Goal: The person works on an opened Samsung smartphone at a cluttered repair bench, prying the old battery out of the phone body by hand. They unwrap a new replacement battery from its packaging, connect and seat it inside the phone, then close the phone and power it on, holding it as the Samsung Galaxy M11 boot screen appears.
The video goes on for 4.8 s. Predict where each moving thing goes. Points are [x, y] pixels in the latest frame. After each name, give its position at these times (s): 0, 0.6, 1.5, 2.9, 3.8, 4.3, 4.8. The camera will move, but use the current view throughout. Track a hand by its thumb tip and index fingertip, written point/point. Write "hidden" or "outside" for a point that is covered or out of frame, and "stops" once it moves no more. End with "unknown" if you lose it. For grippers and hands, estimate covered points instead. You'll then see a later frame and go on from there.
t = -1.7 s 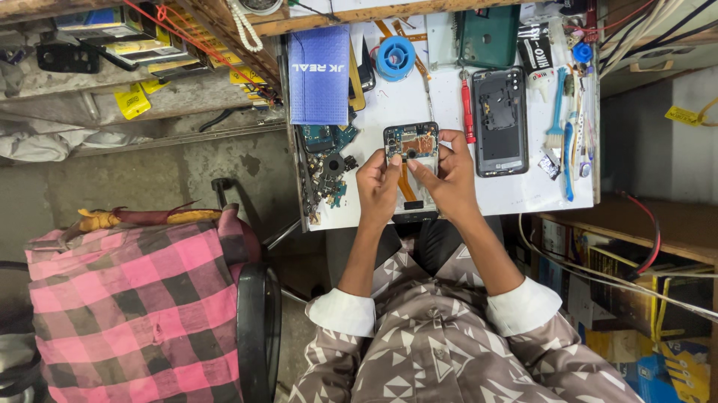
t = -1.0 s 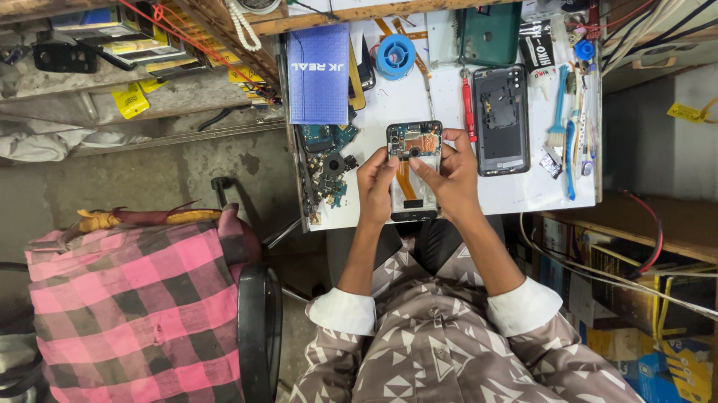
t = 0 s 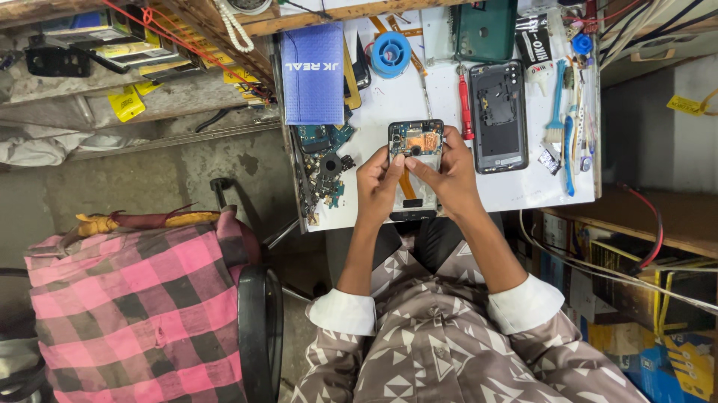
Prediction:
left hand: [401, 157]/[408, 146] [396, 162]/[406, 155] [380, 155]/[399, 147] [394, 152]/[395, 147] [395, 157]/[395, 155] [389, 158]/[392, 157] [384, 158]/[389, 159]
right hand: [408, 161]/[423, 133] [405, 162]/[409, 145] [401, 169]/[404, 140] [428, 166]/[432, 149] [406, 159]/[418, 148] [406, 162]/[407, 149] [406, 171]/[403, 162]

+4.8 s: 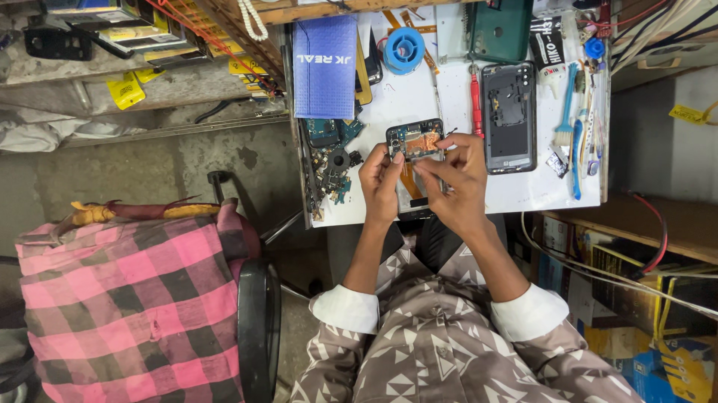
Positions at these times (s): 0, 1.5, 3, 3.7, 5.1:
left hand: [400, 156]/[404, 157] [388, 152]/[388, 171] [409, 159]/[406, 154] stops
right hand: [421, 170]/[419, 161] [420, 163]/[427, 154] [421, 167]/[442, 145] [419, 154]/[441, 130] [422, 157]/[427, 152]

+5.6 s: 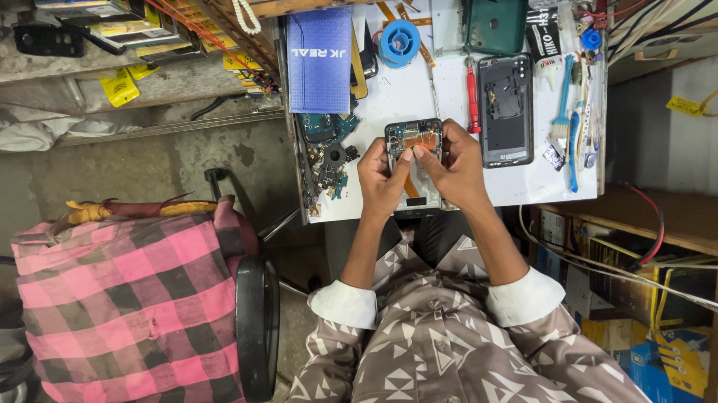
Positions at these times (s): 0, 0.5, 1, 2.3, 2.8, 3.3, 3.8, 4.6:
left hand: [410, 150]/[408, 146] [407, 155]/[406, 148] [396, 149]/[401, 157] [385, 146]/[391, 162] [385, 147]/[393, 161] [409, 151]/[404, 151] [408, 152]/[404, 151] [382, 147]/[388, 166]
right hand: [416, 148]/[426, 145] [421, 149]/[425, 146] [423, 154]/[441, 133] [412, 169]/[414, 159] [414, 176]/[399, 163] [430, 162]/[437, 159] [461, 163]/[460, 148] [448, 197]/[455, 143]

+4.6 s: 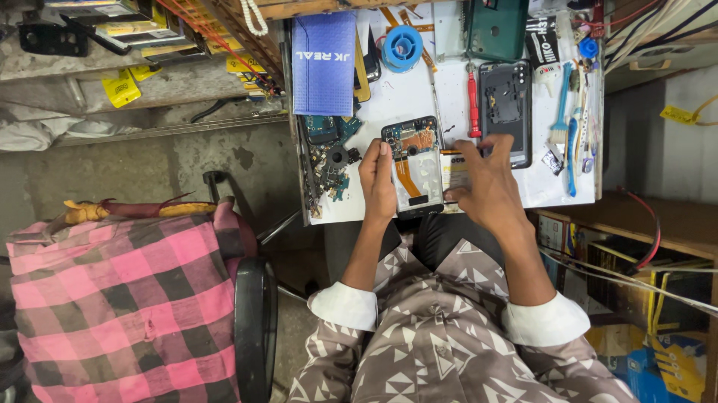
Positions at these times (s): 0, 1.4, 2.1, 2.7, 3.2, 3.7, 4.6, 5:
white-labelled phone battery: [460, 178] [417, 176] stops
left hand: [385, 145]/[391, 164] [382, 146]/[396, 126] [399, 148]/[405, 128] [417, 154]/[404, 120] [416, 155]/[408, 123] stops
right hand: [450, 196]/[457, 142] [423, 161]/[438, 149] [417, 162]/[447, 160] [433, 149]/[437, 141] [427, 144]/[429, 138] [427, 146]/[434, 142] [434, 145]/[429, 133] [432, 143]/[429, 134]

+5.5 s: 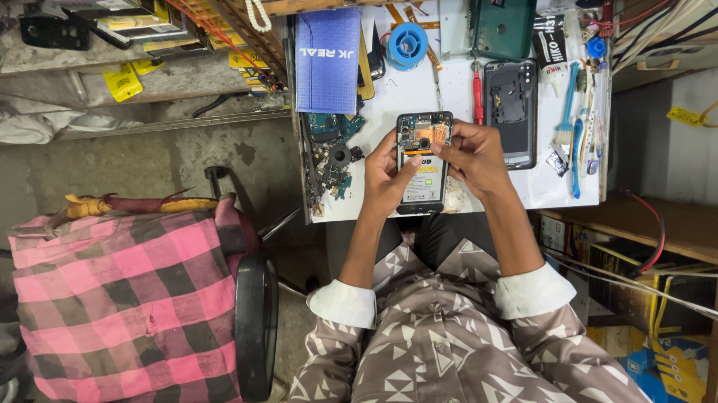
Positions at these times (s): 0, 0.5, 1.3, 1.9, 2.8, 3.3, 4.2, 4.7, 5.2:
left hand: [421, 157]/[414, 124] [423, 154]/[418, 128] [422, 158]/[416, 133] [422, 160]/[416, 134] [423, 162]/[418, 137] [422, 162]/[417, 131] [423, 164]/[419, 136] stops
right hand: [434, 147]/[433, 142] [434, 150]/[439, 147] [436, 159]/[431, 142] [434, 159]/[431, 148] [432, 158]/[429, 153] [431, 156]/[429, 149] [438, 162]/[437, 158] [439, 160]/[435, 155] [435, 157]/[430, 151]

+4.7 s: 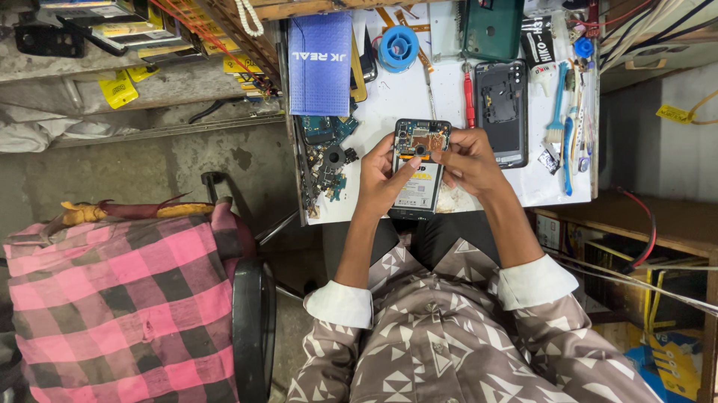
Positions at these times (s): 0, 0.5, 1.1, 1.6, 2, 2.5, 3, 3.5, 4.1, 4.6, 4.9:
opened Samsung smartphone: [417, 170] [418, 170] [417, 169] [412, 162] [428, 161] [426, 164] [416, 189] [423, 185] [429, 190] stops
white-labelled phone battery: [416, 185] [416, 185] [415, 184] [414, 174] [430, 176] [428, 179] [425, 202] hidden hidden hidden hidden
left hand: [418, 160]/[414, 132] [420, 160]/[416, 133] [420, 158]/[414, 130] [411, 151]/[402, 128] [426, 166]/[422, 139] [425, 169]/[419, 145] [405, 206]/[440, 150] [427, 185]/[414, 150] [440, 187]/[431, 144] [447, 187]/[433, 140] [448, 188]/[435, 141]
right hand: [434, 156]/[430, 151] [430, 153]/[425, 147] [428, 151]/[421, 143] [423, 187]/[425, 181] [439, 187]/[438, 180] [442, 176]/[441, 186] [431, 189]/[425, 206] [433, 190]/[434, 166] [448, 195]/[444, 181] [455, 191]/[451, 184] [457, 190]/[453, 184]

